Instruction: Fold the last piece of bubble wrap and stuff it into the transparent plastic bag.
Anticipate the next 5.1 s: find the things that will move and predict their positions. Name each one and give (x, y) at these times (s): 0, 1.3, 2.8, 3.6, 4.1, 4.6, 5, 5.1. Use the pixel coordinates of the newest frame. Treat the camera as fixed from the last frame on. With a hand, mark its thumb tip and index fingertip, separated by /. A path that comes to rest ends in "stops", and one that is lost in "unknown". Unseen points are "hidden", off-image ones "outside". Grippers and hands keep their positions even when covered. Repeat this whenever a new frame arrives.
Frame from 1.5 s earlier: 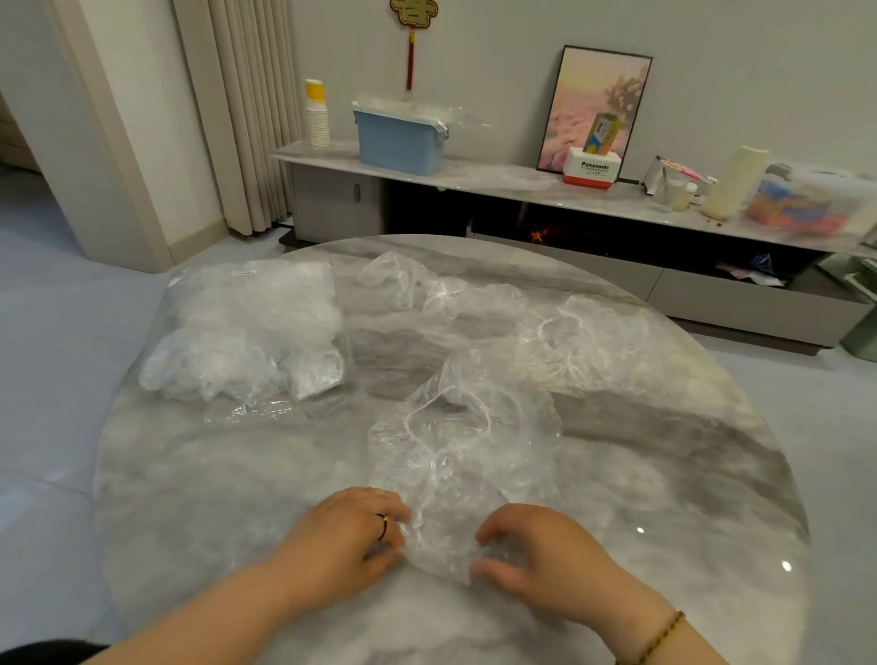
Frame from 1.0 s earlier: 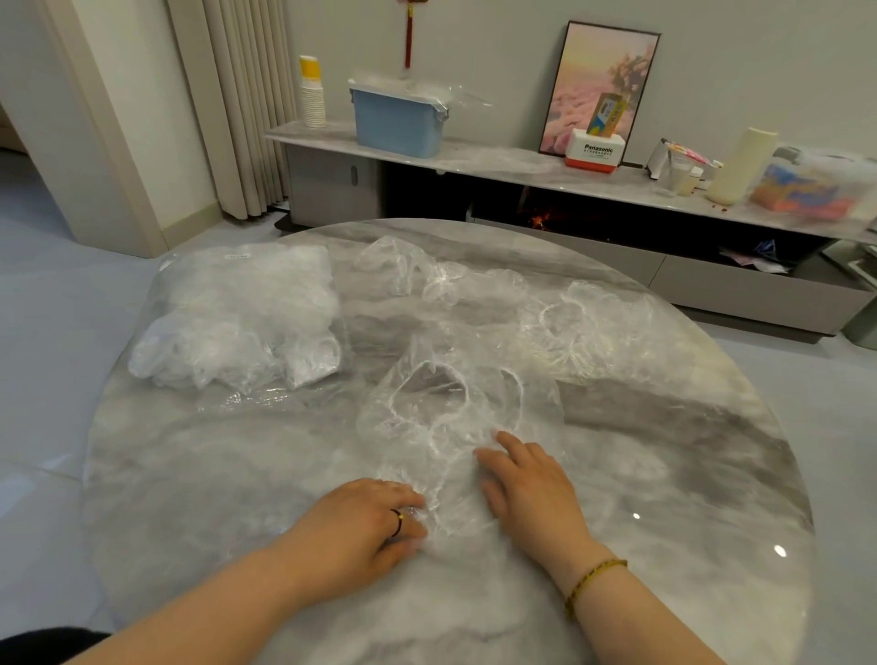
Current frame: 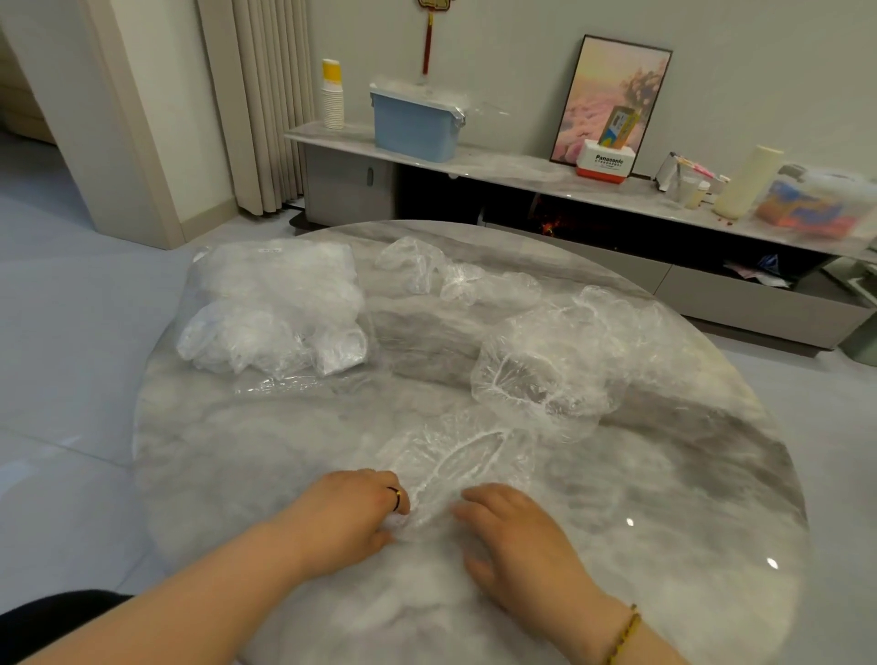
clear plastic elastic cover: (452, 463) (448, 491) (436, 516) (456, 514) (459, 515) (472, 522) (454, 514) (429, 522)
left hand: (407, 504)/(431, 478) (399, 469)/(384, 463) (388, 441)/(391, 437) (484, 544)/(472, 461) (466, 542)/(474, 451) (459, 498)/(459, 443) (448, 518)/(439, 507) (447, 506)/(432, 497)
right hand: (461, 577)/(450, 542) (502, 504)/(509, 509) (503, 488)/(499, 503) (470, 522)/(462, 503) (482, 517)/(469, 443) (530, 494)/(529, 485) (514, 457)/(517, 451) (532, 446)/(547, 429)

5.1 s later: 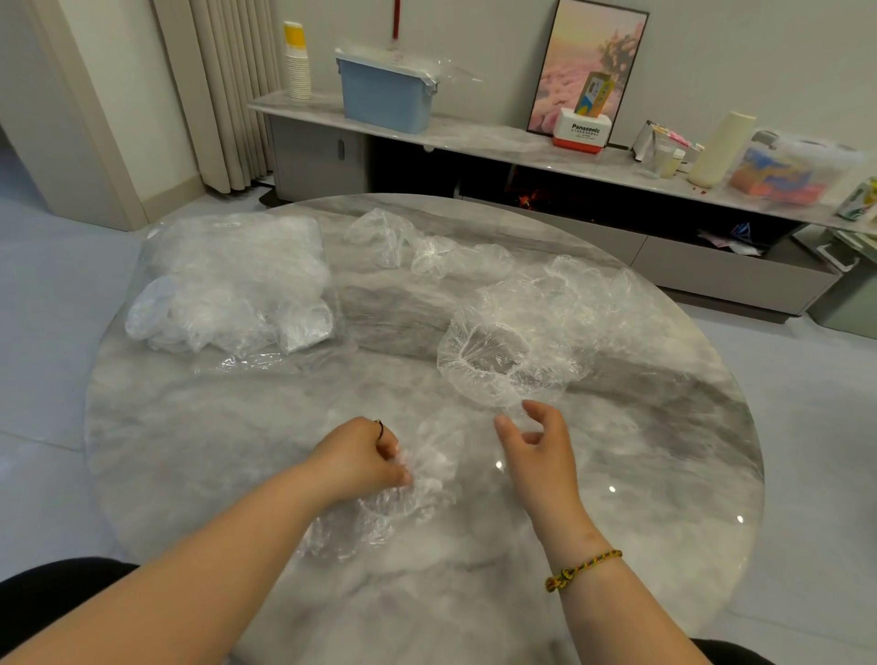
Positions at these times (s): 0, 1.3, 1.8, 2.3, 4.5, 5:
clear plastic elastic cover: (395, 491) (418, 446) (421, 457) (411, 455) (212, 258) (214, 242)
transparent bag of plastic covers: (233, 289) (233, 289) (233, 289) (233, 289) (206, 271) (198, 263)
left hand: (413, 475)/(396, 466) (389, 421)/(377, 417) (409, 464)/(429, 400) (421, 460)/(417, 402) (148, 291)/(191, 261) unknown
right hand: (497, 413)/(513, 396) (433, 437)/(442, 465) (432, 447)/(452, 405) (419, 455)/(414, 404) (190, 247)/(181, 251) (203, 235)/(220, 242)

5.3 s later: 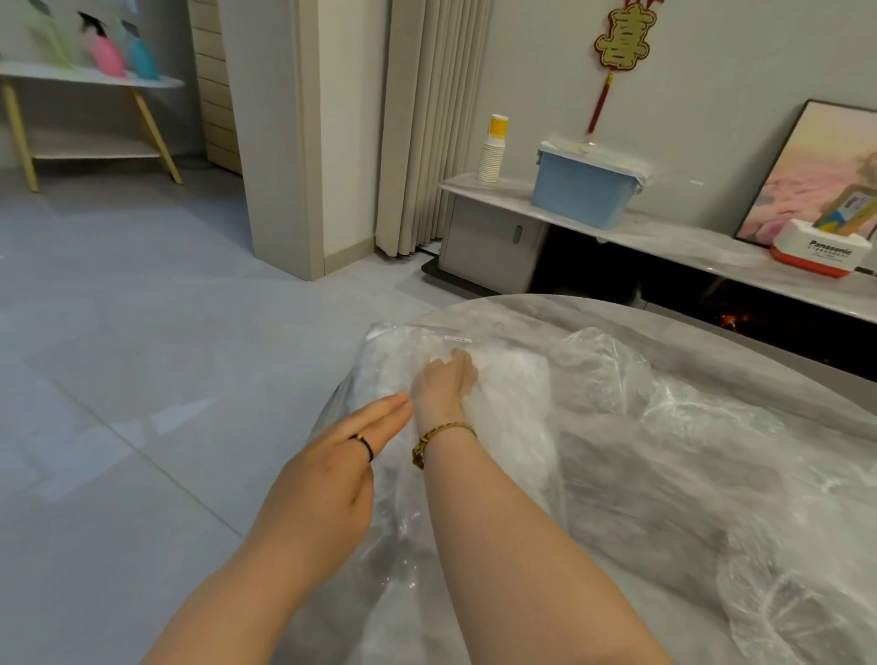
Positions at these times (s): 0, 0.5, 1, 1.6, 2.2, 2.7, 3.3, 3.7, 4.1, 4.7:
clear plastic elastic cover: (802, 601) (802, 601) (806, 602) outside outside outside outside outside outside outside
transparent bag of plastic covers: (452, 418) (460, 434) (469, 464) stops
left hand: (357, 457)/(416, 388) (385, 463)/(441, 427) outside outside outside outside outside outside outside outside
right hand: (441, 360)/(456, 348) (460, 513)/(433, 477) outside outside outside outside outside outside outside outside

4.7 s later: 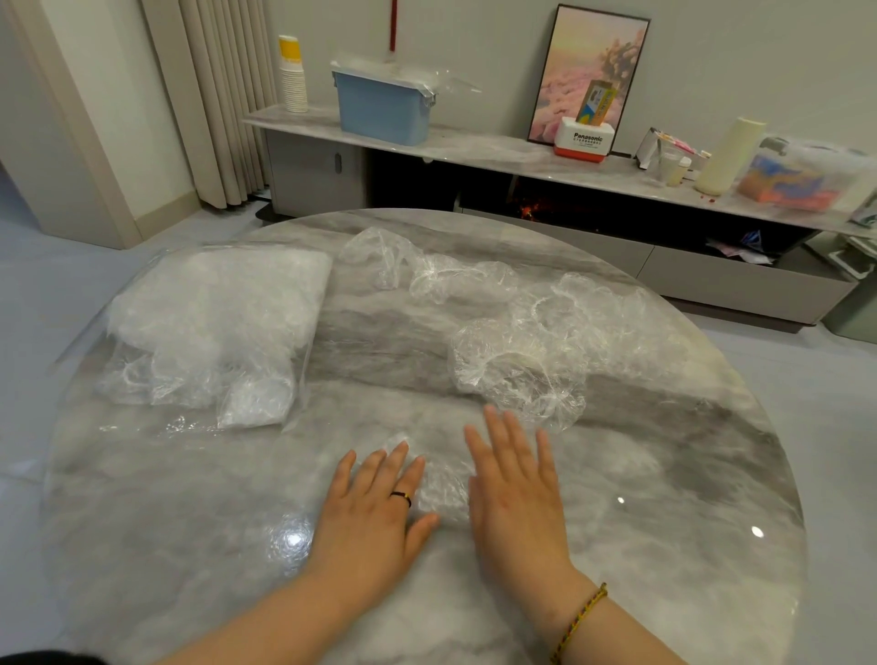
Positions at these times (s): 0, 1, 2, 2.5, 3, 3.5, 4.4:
clear plastic elastic cover: (441, 483) (427, 490) (412, 455) (406, 505) (407, 484) (413, 497) (393, 491)
left hand: (432, 487)/(400, 500) (432, 528)/(420, 437) (415, 445)/(419, 444) (414, 560)/(389, 559) (382, 457)/(377, 421) (405, 504)/(411, 450) (360, 472)/(379, 445)
right hand: (473, 480)/(474, 428) (459, 525)/(453, 441) (433, 482)/(448, 439) (437, 548)/(437, 551) (452, 477)/(444, 487) (425, 503)/(425, 438) (434, 531)/(409, 528)

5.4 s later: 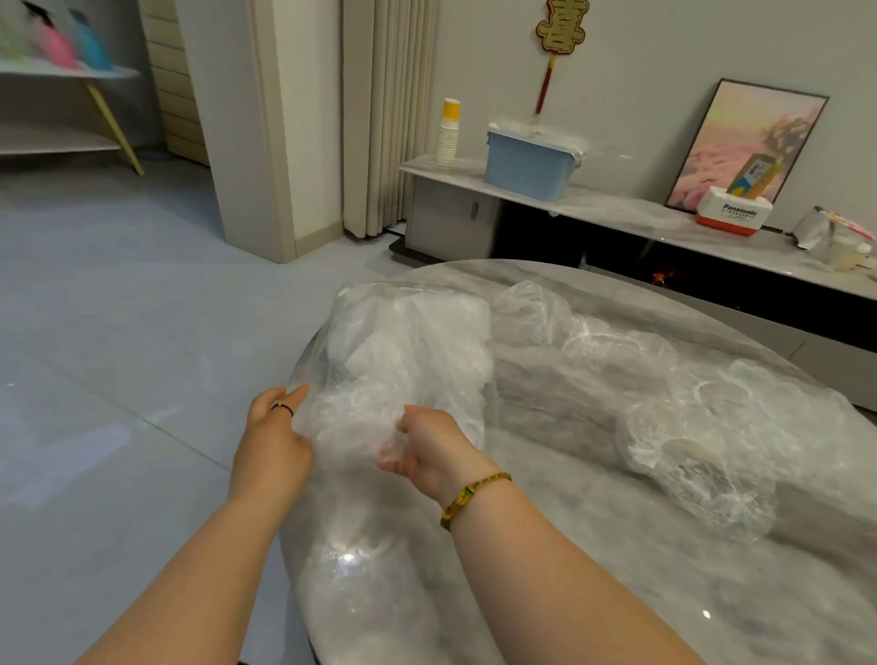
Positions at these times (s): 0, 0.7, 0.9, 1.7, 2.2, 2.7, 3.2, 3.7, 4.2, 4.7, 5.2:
clear plastic elastic cover: (359, 422) (364, 371) (365, 370) hidden hidden hidden hidden hidden hidden hidden hidden
clear plastic elastic cover: (699, 466) (699, 466) (699, 466) (699, 466) (693, 457) (651, 552) (633, 595) (617, 544) (608, 533) (633, 547) (621, 566)
left hand: (289, 436)/(299, 384) (307, 437)/(316, 374) (304, 437)/(315, 374) (354, 401)/(358, 352) (487, 517)/(502, 496) (565, 522)/(526, 464) (614, 567)/(580, 477) (554, 496)/(524, 420) (613, 600)/(602, 564) (601, 533)/(583, 547) (572, 526)/(571, 498)
right hand: (396, 436)/(381, 423) (371, 368)/(366, 353) (333, 395)/(325, 363) (388, 427)/(374, 411) (691, 512)/(690, 474) (669, 632)/(651, 615) (668, 568)/(676, 578) (723, 564)/(724, 552) (662, 630)/(637, 577) (676, 568)/(688, 594) (667, 593)/(685, 559)

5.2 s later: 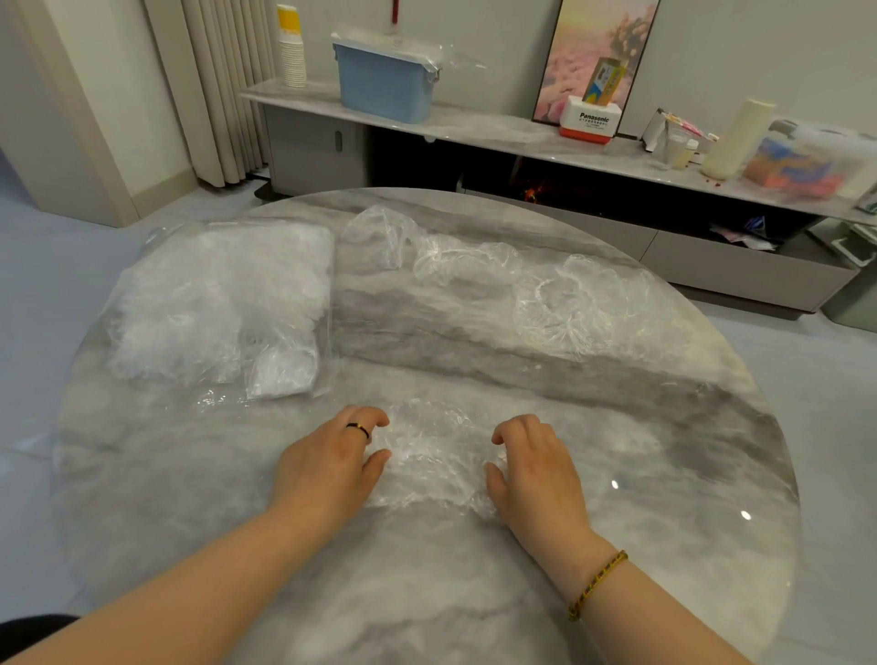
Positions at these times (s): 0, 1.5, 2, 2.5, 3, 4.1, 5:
clear plastic elastic cover: (432, 457) (438, 456) (449, 486) (434, 487) (431, 486) (442, 436) (428, 518)
left hand: (389, 432)/(390, 406) (367, 426)/(390, 440) (453, 462)/(447, 447) (432, 488)/(406, 501) (426, 521)/(403, 514) (452, 428)/(433, 425) (410, 584)/(396, 574)
right hand: (486, 470)/(493, 437) (503, 475)/(484, 474) (464, 460)/(469, 473) (458, 473)/(449, 451) (439, 467)/(445, 488) (525, 402)/(552, 380) (448, 548)/(463, 576)

